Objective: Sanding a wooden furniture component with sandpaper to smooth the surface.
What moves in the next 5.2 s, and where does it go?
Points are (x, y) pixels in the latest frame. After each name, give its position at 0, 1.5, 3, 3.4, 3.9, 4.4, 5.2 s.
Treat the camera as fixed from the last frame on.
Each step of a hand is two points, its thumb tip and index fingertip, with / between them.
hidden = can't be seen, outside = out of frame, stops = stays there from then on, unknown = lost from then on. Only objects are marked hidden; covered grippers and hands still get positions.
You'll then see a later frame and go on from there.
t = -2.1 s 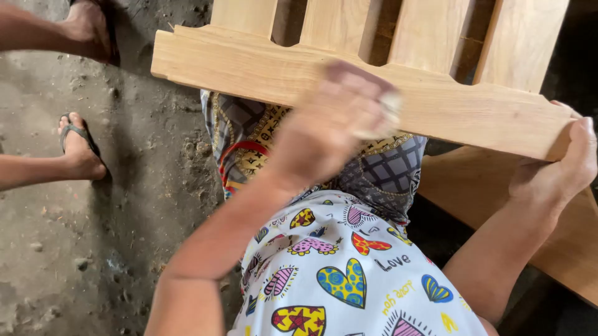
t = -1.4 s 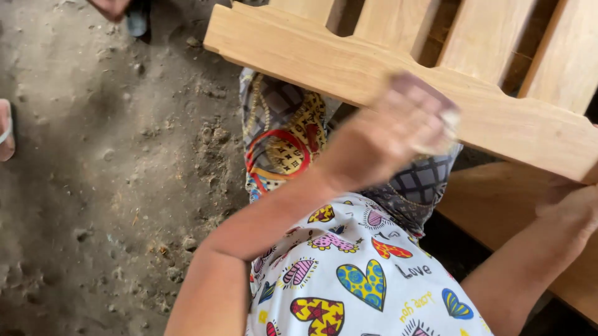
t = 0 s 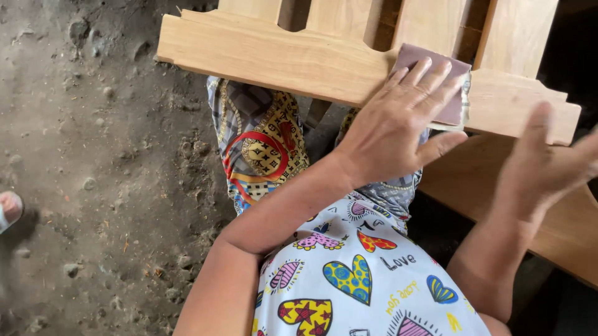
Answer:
slatted wooden furniture panel: (378, 51) (354, 47) (343, 51) (360, 49) (344, 51) (342, 43) (366, 35)
folded maroon sandpaper: (432, 86) (544, 111) (547, 110) (338, 94) (531, 106) (392, 91) (211, 44)
left hand: (462, 141)/(461, 75) (261, 36)/(264, 16) (259, 37)/(260, 22) (260, 38)/(261, 21) (260, 37)/(260, 21) (414, 108)/(413, 50) (265, 39)/(272, 42)
right hand: (550, 105)/outside (523, 126)/(538, 102) (533, 128)/(559, 102) (317, 118)/(316, 82) (521, 123)/(537, 92) (430, 97)/(425, 57) (461, 111)/(458, 78)

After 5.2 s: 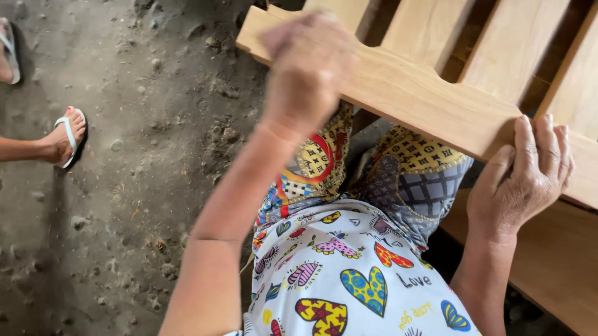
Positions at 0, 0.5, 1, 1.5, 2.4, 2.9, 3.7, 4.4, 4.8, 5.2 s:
slatted wooden furniture panel: (435, 61) (429, 42) (425, 41) (429, 43) (444, 67) (440, 78) (449, 75) (454, 77) (456, 67) (463, 79)
folded maroon sandpaper: (294, 39) (228, 20) (381, 78) (361, 71) (452, 120) (355, 58) (349, 54) (265, 32) (482, 119) (477, 133)
left hand: (347, 45)/(350, 49) (288, 19)/(289, 13) (416, 110)/(431, 102) (408, 90)/(412, 93) (481, 166)/(501, 145) (407, 73)/(412, 61) (399, 61)/(399, 50) (309, 42)/(307, 19) (528, 173)/(537, 146) (419, 91)/(445, 74)
right hand: (516, 152)/(520, 120) (513, 150)/(518, 119) (505, 147)/(513, 116) (510, 148)/(516, 112) (516, 152)/(519, 120) outside outside outside outside (441, 150)/(463, 118)

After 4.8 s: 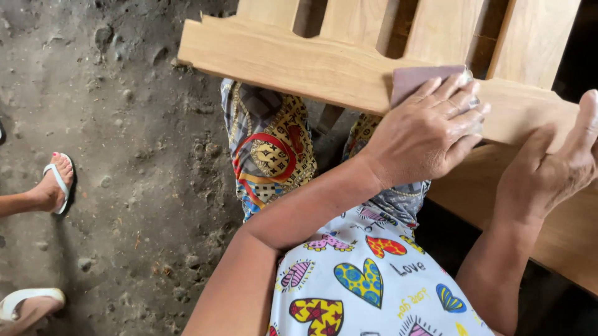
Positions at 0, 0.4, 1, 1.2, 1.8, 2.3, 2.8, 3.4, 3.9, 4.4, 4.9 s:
slatted wooden furniture panel: (397, 42) (402, 53) (401, 49) (399, 47) (393, 49) (385, 28) (384, 4) (385, 13) (390, 31) (393, 43) (392, 49)
folded maroon sandpaper: (428, 89) (426, 103) (406, 96) (396, 96) (356, 102) (438, 18) (447, 36) outside (478, 79) (391, 98) (413, 108)
left hand: (480, 134)/(485, 106) (350, 74)/(372, 52) (279, 61)/(286, 44) (278, 63)/(285, 43) (288, 65)/(289, 44) (285, 69)/(288, 46) (285, 66)/(286, 44) (285, 70)/(287, 46) (286, 69)/(289, 46) stops
right hand: (554, 127)/(596, 93) (395, 127)/(411, 91) (381, 124)/(383, 90) (376, 127)/(373, 95) (330, 133)/(337, 94) (414, 34)/outside (423, 60)/(441, 25) (407, 6)/outside (495, 74)/(506, 80) (373, 119)/(375, 87) (399, 131)/(402, 92)

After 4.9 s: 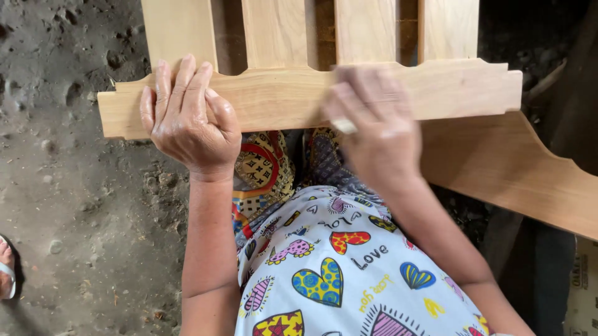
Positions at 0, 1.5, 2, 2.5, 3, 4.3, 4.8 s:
folded maroon sandpaper: (355, 98) (162, 101) (327, 114) (313, 98) (159, 103) hidden hidden
left hand: (208, 92)/(210, 67) (166, 129)/(159, 96) (336, 133)/(351, 111) (340, 118)/(350, 94) (208, 94)/(220, 92) (63, 110)/(73, 122) (108, 105)/(110, 96)
right hand: (348, 122)/(340, 86) (384, 107)/(394, 63) (377, 119)/(380, 66) (360, 128)/(390, 60) (378, 121)/(409, 59) (378, 125)/(409, 65) (383, 127)/(409, 67)

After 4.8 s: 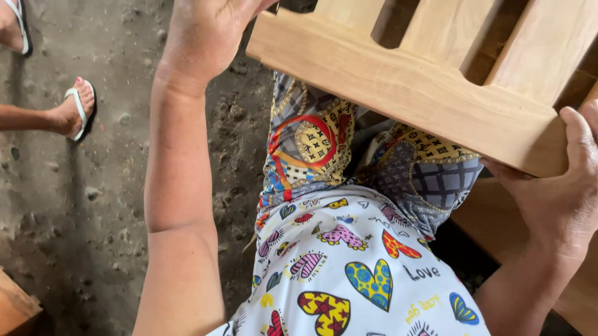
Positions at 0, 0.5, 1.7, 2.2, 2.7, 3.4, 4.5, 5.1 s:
slatted wooden furniture panel: (462, 51) (499, 32) (508, 11) (503, 21) (499, 24) (505, 16) (514, 24) (515, 27)
folded maroon sandpaper: hidden outside outside (340, 39) outside outside (443, 21) (437, 45)
left hand: (276, 4)/outside outside (373, 5)/outside (342, 66)/(364, 51) unknown
right hand: (488, 159)/(563, 112) (487, 148)/(567, 105) (493, 153)/(523, 111) (493, 165)/(527, 113) (494, 159)/(528, 110) (494, 156)/(527, 108) (497, 153)/(528, 105) (503, 154)/(527, 104)

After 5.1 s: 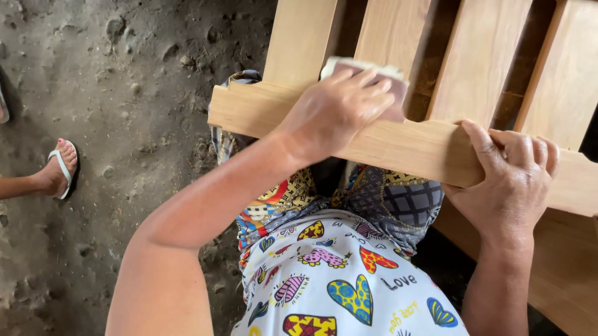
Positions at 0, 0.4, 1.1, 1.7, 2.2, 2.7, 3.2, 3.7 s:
slatted wooden furniture panel: (430, 65) (430, 69) (446, 57) (446, 55) (406, 121) (398, 124) (397, 120) (382, 135)
folded maroon sandpaper: (369, 86) (438, 15) (459, 98) (479, 58) (431, 141) outside outside (339, 38)
left hand: (363, 96)/(388, 94) (415, 18)/(410, 36) (461, 110)/(470, 114) (479, 77)/(490, 78) (419, 150)/(448, 149) outside (377, 17)/(382, 21) (326, 66)/(336, 48)
right hand: (458, 171)/(465, 124) (457, 174)/(468, 124) (473, 181)/(494, 127) (469, 175)/(494, 128) (426, 233)/(450, 189) (425, 240)/(441, 198) (427, 239)/(442, 195) (438, 246)/(482, 184)

